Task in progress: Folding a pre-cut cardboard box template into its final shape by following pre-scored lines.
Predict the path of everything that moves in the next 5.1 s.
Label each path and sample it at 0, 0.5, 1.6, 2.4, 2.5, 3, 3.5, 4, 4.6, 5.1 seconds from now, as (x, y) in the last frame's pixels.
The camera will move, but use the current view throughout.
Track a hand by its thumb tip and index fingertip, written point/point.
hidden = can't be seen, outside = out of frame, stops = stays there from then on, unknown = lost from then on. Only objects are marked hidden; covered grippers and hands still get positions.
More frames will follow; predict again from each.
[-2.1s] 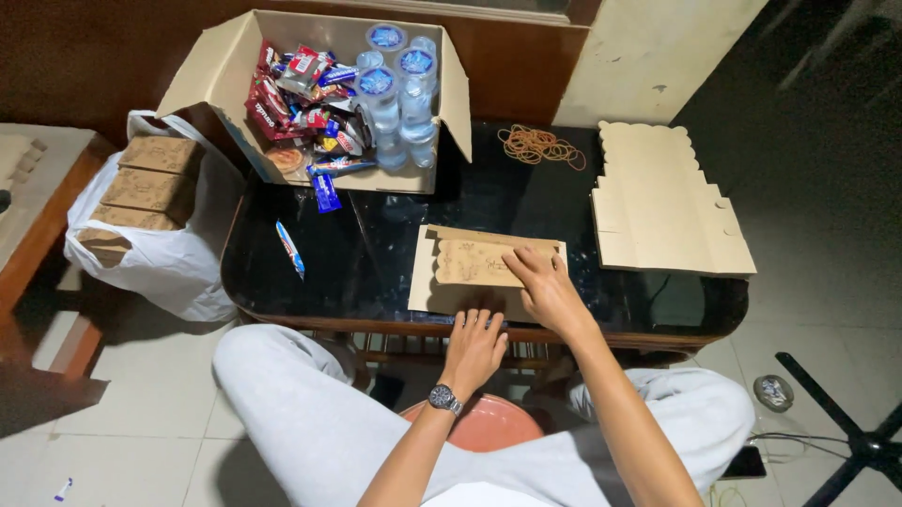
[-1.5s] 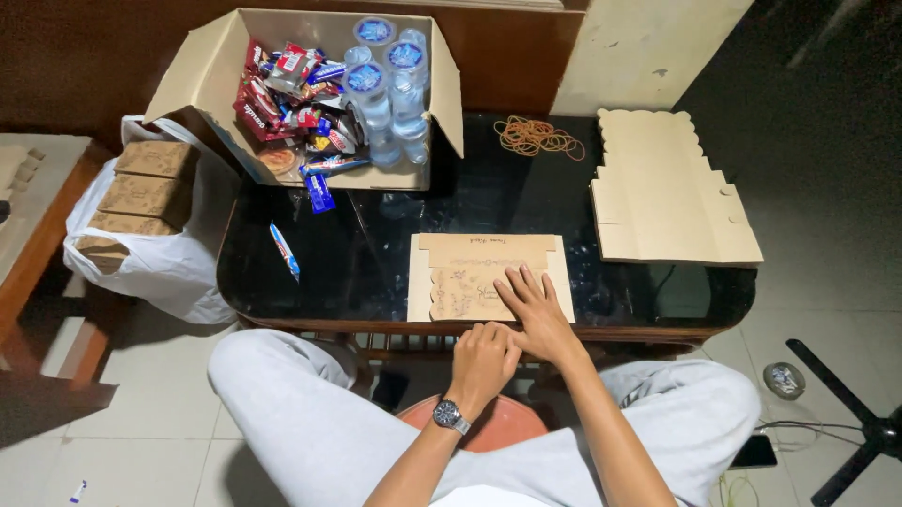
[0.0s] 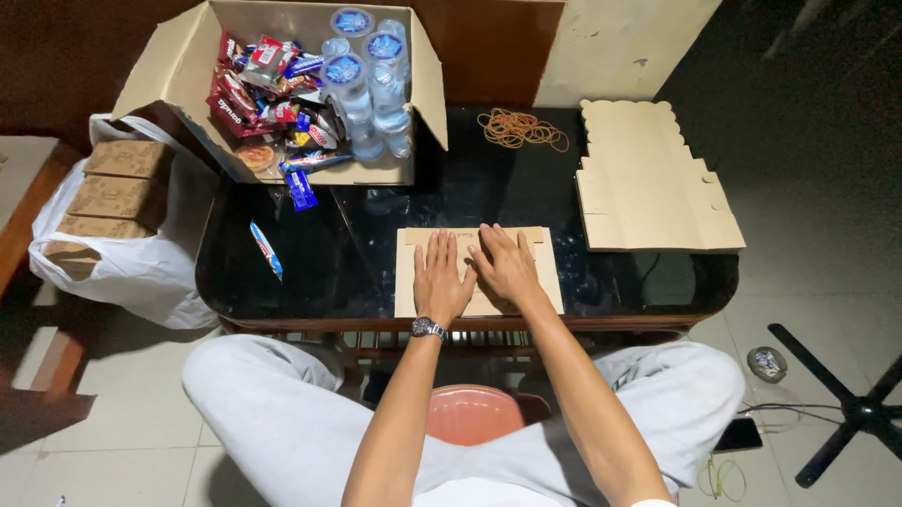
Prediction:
brown cardboard box template: (478, 270) (483, 274) (483, 274) (476, 274) (477, 275) (474, 276) (480, 276) (480, 275) (484, 254) (481, 249)
left hand: (472, 268)/(455, 237) (476, 266)/(456, 236) (479, 256)/(473, 233) (419, 265)/(413, 235) (417, 268)/(413, 235) (417, 263)/(410, 236) (403, 265)/(402, 246) (406, 265)/(403, 247) (420, 269)/(410, 248) (419, 268)/(411, 248)
right hand: (470, 251)/(481, 228) (521, 252)/(534, 229) (524, 256)/(536, 230) (445, 257)/(454, 231) (415, 260)/(423, 237) (465, 256)/(474, 236) (484, 291)/(501, 249) (483, 305)/(474, 283) (478, 213)/(468, 189) (452, 233)/(458, 207)

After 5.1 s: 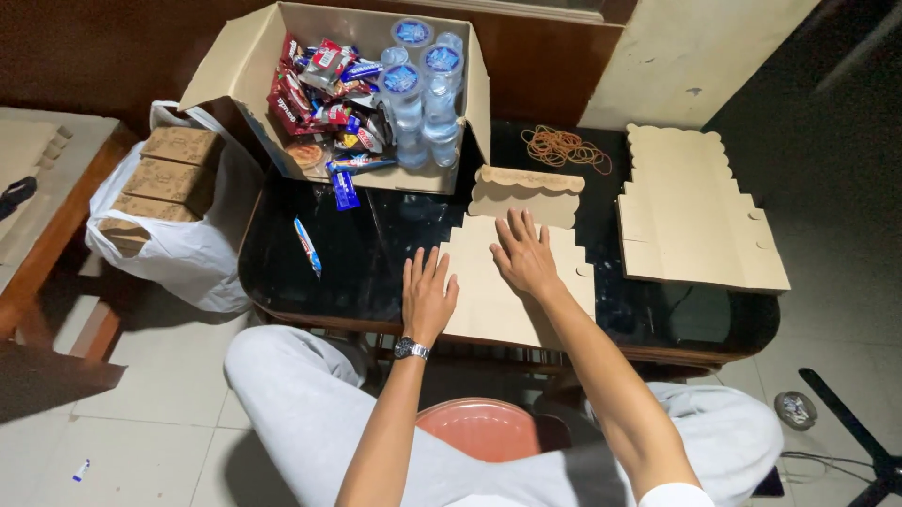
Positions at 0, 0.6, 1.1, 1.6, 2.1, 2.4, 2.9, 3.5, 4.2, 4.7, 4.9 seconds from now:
left hand: (453, 277)/(447, 257) (487, 302)/(484, 279) (532, 335)/(518, 293) (563, 317)/(527, 287) (573, 318)/(527, 281) (546, 301)/(527, 284) (558, 303)/(535, 280) (554, 313)/(560, 299) stops
right hand: (489, 246)/(497, 220) (488, 243)/(494, 217) (570, 286)/(583, 272) (591, 330)/(607, 317) (597, 327)/(587, 311) (577, 330)/(569, 313) (562, 329)/(565, 316) (563, 320)/(562, 297) (565, 339)/(565, 324) (560, 314)/(562, 302) (559, 306)/(561, 296)

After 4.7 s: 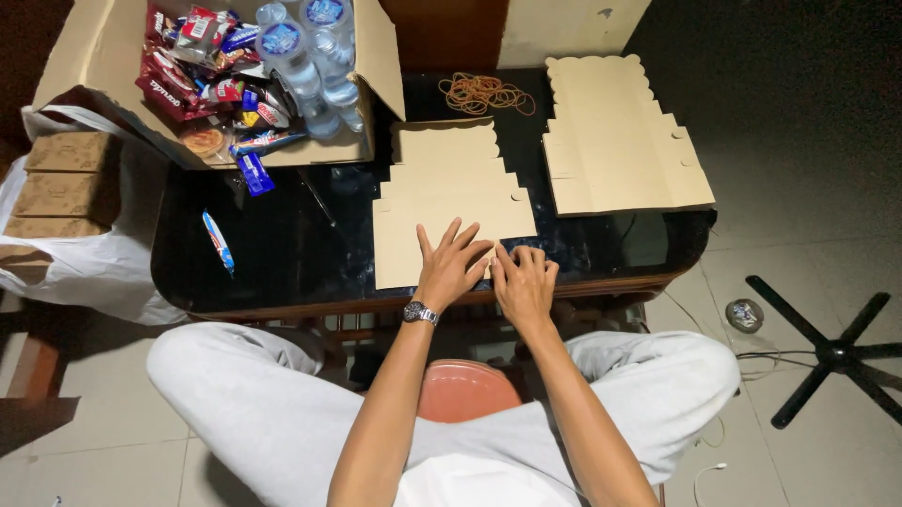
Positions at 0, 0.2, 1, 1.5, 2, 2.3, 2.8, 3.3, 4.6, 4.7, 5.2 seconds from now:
left hand: (487, 261)/(493, 247) (486, 262)/(492, 247) (476, 267)/(482, 250) (415, 286)/(375, 267) (416, 294)/(375, 275) (444, 300)/(410, 274) (446, 303)/(432, 276) (439, 292)/(428, 270) (434, 294)/(427, 270) (436, 301)/(429, 277) (438, 310)/(429, 282)
right hand: (494, 263)/(496, 250) (492, 255)/(494, 245) (471, 261)/(478, 241) (436, 262)/(452, 236) (434, 263)/(450, 237) (434, 264)/(449, 237) (453, 258)/(452, 234) (439, 265)/(438, 242) stops

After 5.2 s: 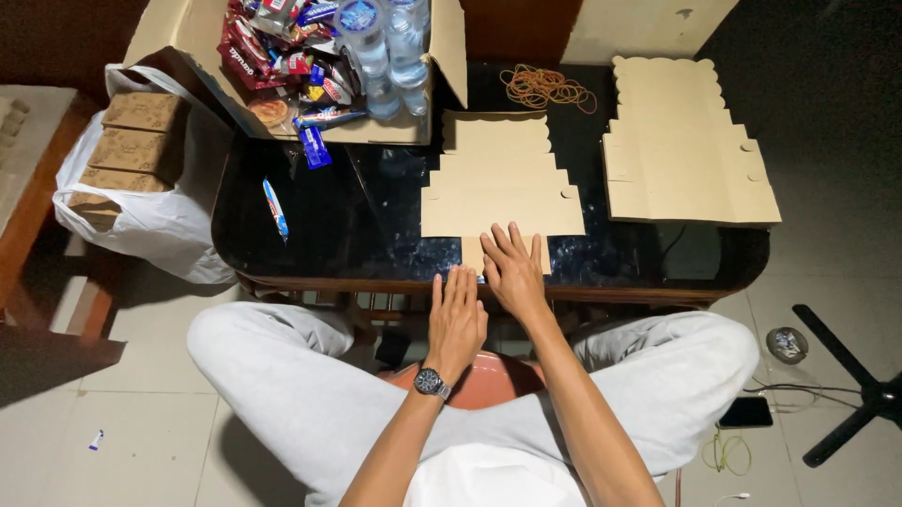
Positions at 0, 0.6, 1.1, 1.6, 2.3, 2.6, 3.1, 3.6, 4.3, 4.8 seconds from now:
left hand: (481, 300)/(475, 271) (483, 279)/(474, 246) (480, 272)/(467, 257) (475, 277)/(467, 255) (474, 275)/(438, 240) (475, 274)/(442, 235) (475, 276)/(440, 235) (475, 276)/(434, 239) (476, 274)/(473, 238) (478, 277)/(478, 253)
right hand: (485, 258)/(479, 236) (486, 258)/(480, 235) (485, 260)/(481, 237) (471, 244)/(476, 219) (472, 241)/(477, 213) stops

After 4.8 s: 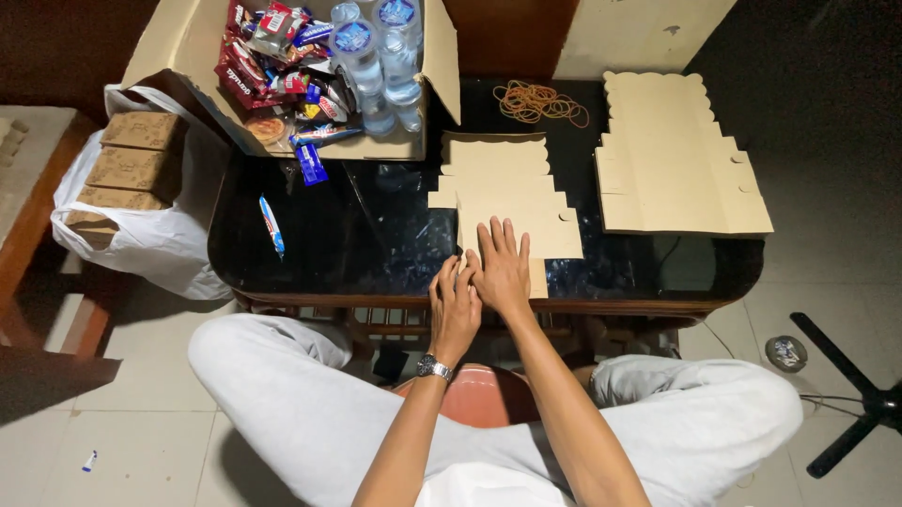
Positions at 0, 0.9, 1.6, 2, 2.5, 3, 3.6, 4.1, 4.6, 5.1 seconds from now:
left hand: (474, 289)/(473, 266) (471, 288)/(472, 255) (471, 255)/(468, 225) (470, 242)/(467, 212) (472, 283)/(472, 253) (471, 276)/(469, 244) (469, 243)/(468, 212) (470, 270)/(469, 241) (496, 254)/(500, 233) (527, 245)/(522, 221)
right hand: (467, 252)/(479, 225) (470, 255)/(477, 231) (480, 253)/(477, 231) (480, 254)/(477, 230) (480, 255)/(478, 230) (480, 253)/(479, 229) (479, 252)/(478, 231) (480, 253)/(479, 231) (506, 236)/(497, 223) (528, 234)/(526, 214)

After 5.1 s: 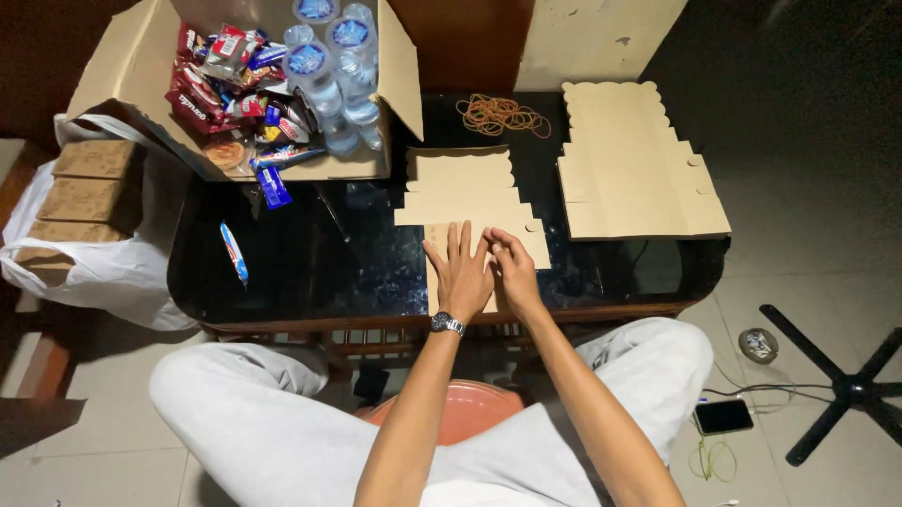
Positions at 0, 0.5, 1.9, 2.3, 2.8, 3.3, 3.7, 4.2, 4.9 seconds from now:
right hand: (494, 248)/(492, 227) (537, 275)/(556, 261) (509, 270)/(533, 254) (518, 263)/(528, 240) (502, 275)/(504, 255) (496, 278)/(500, 258) (498, 279)/(498, 256) (498, 259)/(495, 234) (495, 245)/(494, 225)

